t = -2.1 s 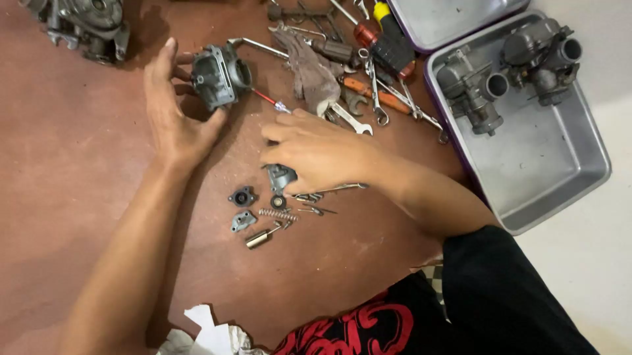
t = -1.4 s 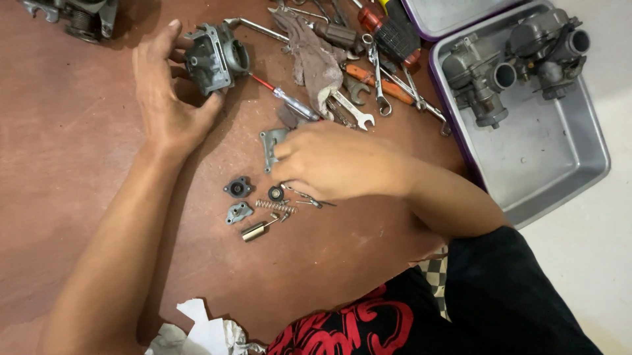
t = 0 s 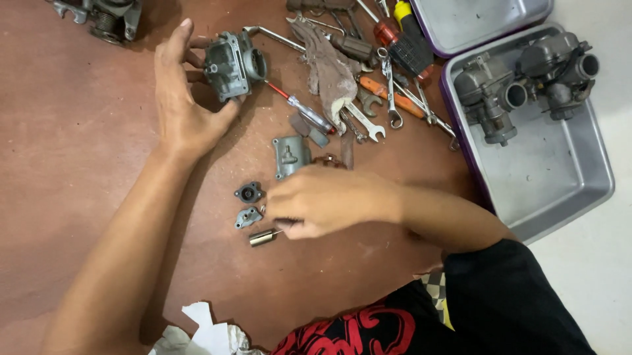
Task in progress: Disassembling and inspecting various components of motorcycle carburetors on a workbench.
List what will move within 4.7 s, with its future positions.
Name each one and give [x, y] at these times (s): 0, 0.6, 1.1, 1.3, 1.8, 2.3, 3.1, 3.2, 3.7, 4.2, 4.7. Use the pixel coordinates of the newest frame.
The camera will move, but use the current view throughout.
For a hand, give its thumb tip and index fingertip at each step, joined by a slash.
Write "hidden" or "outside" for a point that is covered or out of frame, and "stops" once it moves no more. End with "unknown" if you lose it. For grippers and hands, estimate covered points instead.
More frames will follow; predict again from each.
open gray carburetor body: [233, 66] [245, 56] [237, 58] [237, 59] [229, 68] [231, 81] stops
brass main jet holder: hidden [272, 32] [257, 35] [257, 38] [259, 30] [225, 56] hidden hidden hidden hidden [232, 64]
left hand: [239, 89]/[184, 22] [247, 105]/[187, 24] [239, 107]/[208, 32] [236, 106]/[207, 33] [228, 98]/[214, 35] [231, 103]/[216, 40] stops
right hand: [284, 223]/[276, 217] [286, 37]/[270, 22] [271, 42]/[254, 24] [270, 46]/[255, 27] [269, 29]/[253, 13] [236, 53]/[221, 50] [240, 60]/[225, 59] [239, 61]/[227, 61] [248, 63]/[231, 54] [245, 63]/[237, 59] [237, 67]/[225, 56]

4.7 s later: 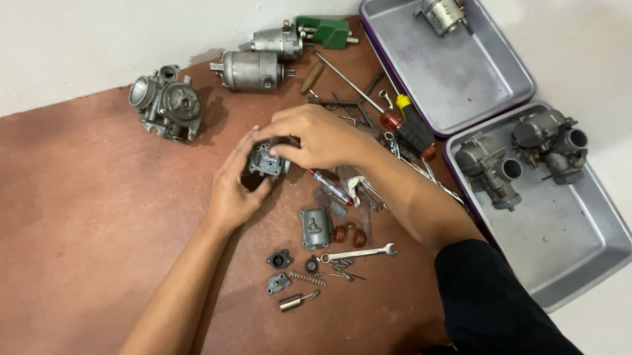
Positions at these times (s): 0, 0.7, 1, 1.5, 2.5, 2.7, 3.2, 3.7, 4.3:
open gray carburetor body: [268, 160] [267, 158] [267, 157] [267, 157] [267, 157] [267, 156] [266, 147] [259, 150] [255, 142]
brass main jet holder: [267, 149] [265, 147] [265, 147] [266, 147] [265, 145] [265, 145] [262, 139] [252, 139] [247, 124]
left hand: [270, 177]/[258, 134] [270, 178]/[259, 132] [270, 178]/[259, 132] [270, 179]/[258, 133] [270, 178]/[259, 130] [269, 178]/[258, 131] [265, 171]/[252, 124] [258, 173]/[238, 119] [262, 164]/[231, 116]
right hand: [270, 151]/[262, 144] [272, 149]/[271, 145] [272, 147]/[276, 144] [273, 148]/[266, 135] [272, 146]/[269, 145] [276, 143]/[271, 136] [291, 167]/[270, 110] [268, 175]/[261, 131] [251, 158]/[262, 130]

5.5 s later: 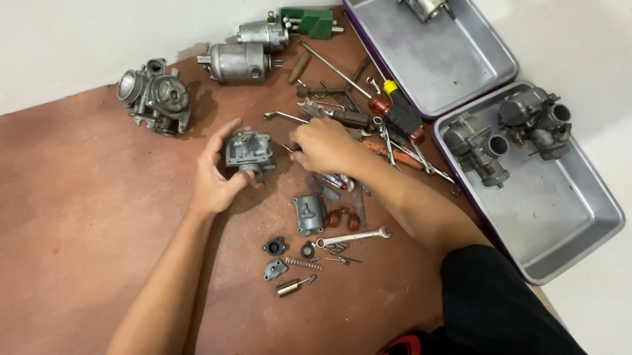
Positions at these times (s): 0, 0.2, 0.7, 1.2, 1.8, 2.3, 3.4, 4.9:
clear and red tester screwdriver: [321, 172] [323, 164] [299, 123] [282, 111] [282, 108] [285, 113] [284, 113] [297, 130]
left hand: [255, 177]/[241, 121] [255, 180]/[241, 119] [254, 182]/[244, 123] [254, 181]/[244, 122] [254, 181]/[243, 122] [264, 180]/[246, 123] [268, 177]/[249, 134] [271, 174]/[249, 134]
right hand: [296, 159]/[301, 151] [298, 155]/[302, 144] [283, 131]/[269, 129] [264, 137]/[259, 136] [260, 137]/[264, 140] [259, 140]/[263, 142] [259, 140]/[264, 139] [274, 145]/[265, 143]

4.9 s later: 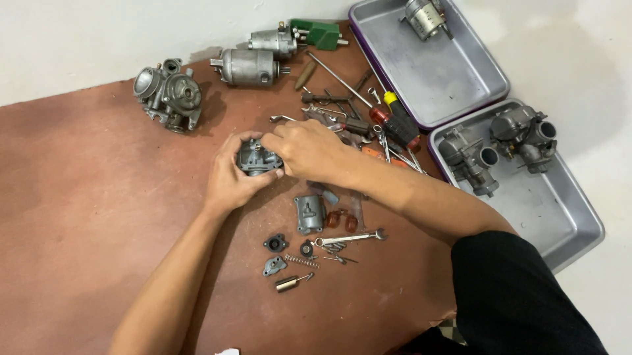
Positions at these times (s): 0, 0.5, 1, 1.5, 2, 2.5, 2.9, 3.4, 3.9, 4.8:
open gray carburetor body: [259, 158] [255, 153] [252, 141] [252, 141] [253, 148] [256, 156] [257, 160] stops
clear and red tester screwdriver: [306, 135] [295, 139] [283, 144] [281, 145] [298, 145] [303, 162] [308, 161] [317, 160] [328, 159] [328, 159]
gray float bowl cover: [309, 213] [309, 213] [309, 213] [309, 213] [309, 213] [309, 213] [309, 213] [308, 192] stops
brass main jet holder: [257, 146] [252, 140] [251, 138] [250, 136] [248, 134] [254, 146] [256, 151] [255, 150] [254, 151] [256, 155]
left hand: [278, 176]/[260, 137] [277, 171]/[256, 130] [271, 143]/[245, 120] [272, 142]/[247, 123] [272, 163]/[250, 120] [277, 181]/[257, 126] [280, 183]/[259, 131] [276, 180]/[259, 132] [274, 182]/[258, 132] [276, 186]/[258, 137]
right hand: [283, 149]/[275, 146] [295, 125]/[295, 133] [286, 147]/[277, 147] [286, 148]/[278, 147] [305, 146]/[301, 147] [304, 164]/[307, 159] [300, 187]/[303, 174] [311, 200]/[302, 178] [334, 230]/[332, 236] [332, 249]/[332, 246]

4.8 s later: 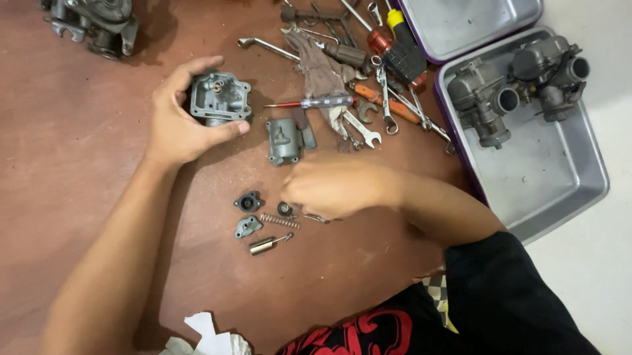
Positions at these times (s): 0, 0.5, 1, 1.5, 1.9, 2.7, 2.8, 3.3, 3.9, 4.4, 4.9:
clear and red tester screwdriver: [314, 103] [314, 103] [314, 103] [314, 103] [314, 103] [314, 103] [314, 103] [290, 105] [291, 30] outside outside
thin brass pilot jet: hidden [242, 90] [226, 68] [220, 73] [215, 83] hidden hidden hidden hidden hidden hidden
left hand: [246, 130]/[217, 61] [240, 134]/[213, 63] [239, 136]/[213, 66] [240, 139]/[214, 72] [248, 140]/[216, 77] [244, 141]/[217, 71] stops
right hand: [313, 205]/[312, 201] [257, 87]/[242, 81] [239, 65]/[226, 58] [234, 71]/[220, 64] [227, 81]/[212, 78] [239, 55]/[225, 52] [255, 45]/[243, 38] [299, 108]/[294, 107] [285, 20]/outside outside/[250, 8] outside/[263, 27]

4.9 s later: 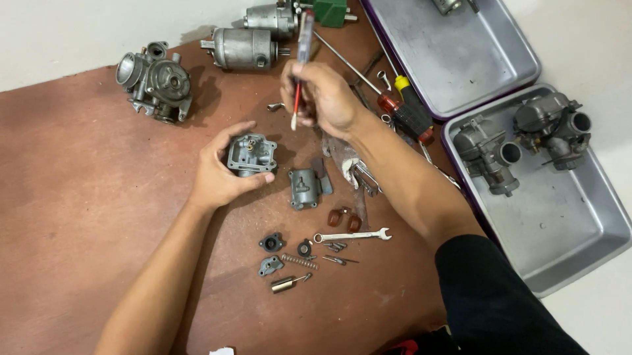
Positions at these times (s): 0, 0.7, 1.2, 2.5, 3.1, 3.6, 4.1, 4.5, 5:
clear and red tester screwdriver: [301, 67] [266, 56] [261, 84] [253, 102] [250, 107] [249, 116] [252, 115] [249, 124] [253, 115]
right hand: [293, 69]/[291, 94] [252, 67]/outside [264, 98]/[247, 23] [252, 115]/[231, 64] [250, 112]/[226, 73] [240, 122]/[224, 90] [251, 112]/[224, 82] [248, 114]/[221, 102] [240, 117]/[230, 95]

